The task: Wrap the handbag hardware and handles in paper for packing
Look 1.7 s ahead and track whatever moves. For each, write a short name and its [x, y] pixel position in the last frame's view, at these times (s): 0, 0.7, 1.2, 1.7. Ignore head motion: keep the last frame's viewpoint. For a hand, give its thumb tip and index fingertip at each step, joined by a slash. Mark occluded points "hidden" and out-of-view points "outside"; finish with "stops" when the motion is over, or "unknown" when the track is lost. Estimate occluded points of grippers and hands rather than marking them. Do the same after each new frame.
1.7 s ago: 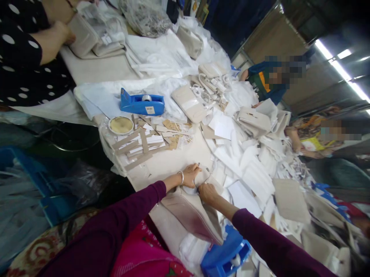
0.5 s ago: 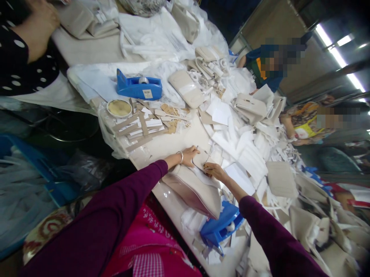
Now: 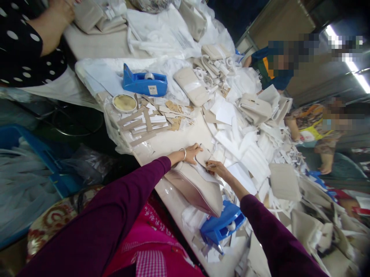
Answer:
right hand: [208, 168]/[209, 169] [206, 171]/[205, 172] [204, 171]/[202, 172] [204, 169]/[200, 167]

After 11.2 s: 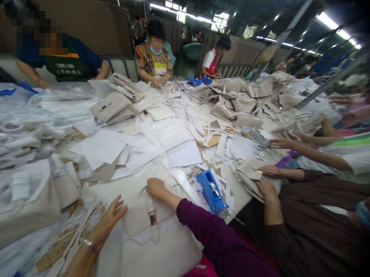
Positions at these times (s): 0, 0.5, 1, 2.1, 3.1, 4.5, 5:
beige handbag with metal clasp: [157, 235] [161, 241] [164, 238] [151, 256] [158, 243] hidden hidden
beige hang tag with strap: hidden hidden [62, 238] [116, 189] [166, 190] [168, 194] [173, 215]
left hand: [129, 204]/[125, 196] [146, 200]/[147, 197] [78, 234]/[74, 233] unknown
right hand: [149, 190]/[148, 187] [149, 196]/[149, 197] [152, 194]/[149, 195] [121, 197]/[122, 196] [154, 180]/[153, 181] [157, 196]/[156, 198] [142, 199]/[144, 199]

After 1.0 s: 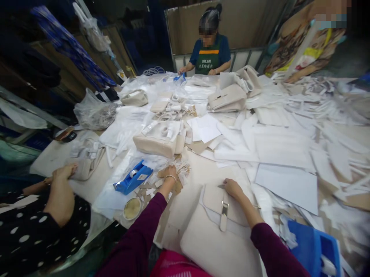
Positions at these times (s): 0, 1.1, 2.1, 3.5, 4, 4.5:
beige handbag with metal clasp: [221, 229] [233, 241] [223, 231] hidden hidden [222, 249]
beige hang tag with strap: [173, 166] [222, 164] [250, 198] [256, 204] [253, 229] [248, 223]
right hand: [228, 187]/[223, 185] [224, 174]/[223, 173] [247, 180]/[246, 180] [241, 195]/[242, 197] [230, 187]/[228, 187] [243, 212]/[243, 205]

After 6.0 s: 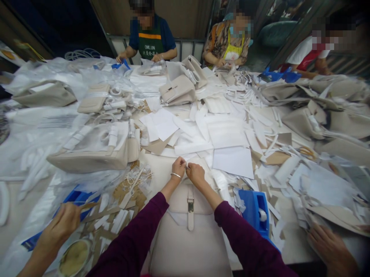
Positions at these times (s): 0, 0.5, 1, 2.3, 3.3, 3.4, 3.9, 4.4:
beige hang tag with strap: [187, 168] [186, 173] [183, 173] [193, 164] [190, 175] [189, 190] [186, 203] [184, 194]
left hand: [186, 165]/[185, 165] [185, 168]/[184, 166] [181, 171]/[180, 167] [188, 175]/[190, 174] [189, 180]/[191, 180] [187, 181]/[193, 179] [182, 180]/[187, 175] [181, 194]/[182, 185]
right hand: [188, 168]/[188, 170] [186, 169]/[185, 170] [184, 173]/[183, 171] [194, 169]/[194, 170] [191, 177]/[187, 178] [194, 185]/[187, 187] [189, 197]/[182, 200] [186, 194]/[182, 197]

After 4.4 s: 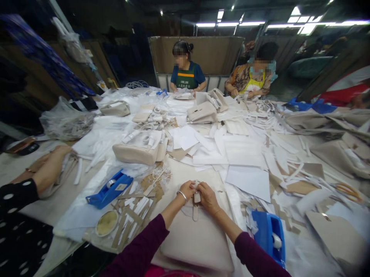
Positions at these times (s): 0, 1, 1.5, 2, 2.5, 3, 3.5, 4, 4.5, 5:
beige handbag with metal clasp: [195, 227] [197, 221] [203, 226] [191, 194] stops
beige hang tag with strap: [197, 195] [194, 188] [196, 189] [196, 189] hidden hidden hidden hidden hidden hidden
left hand: [195, 192]/[196, 185] [196, 193]/[195, 184] [196, 197]/[195, 187] [115, 225]/[116, 223] [80, 227]/[79, 224] [83, 224]/[90, 222] [87, 222]/[91, 218] [92, 218]/[96, 218] [94, 217]/[95, 214] [90, 218]/[93, 216]

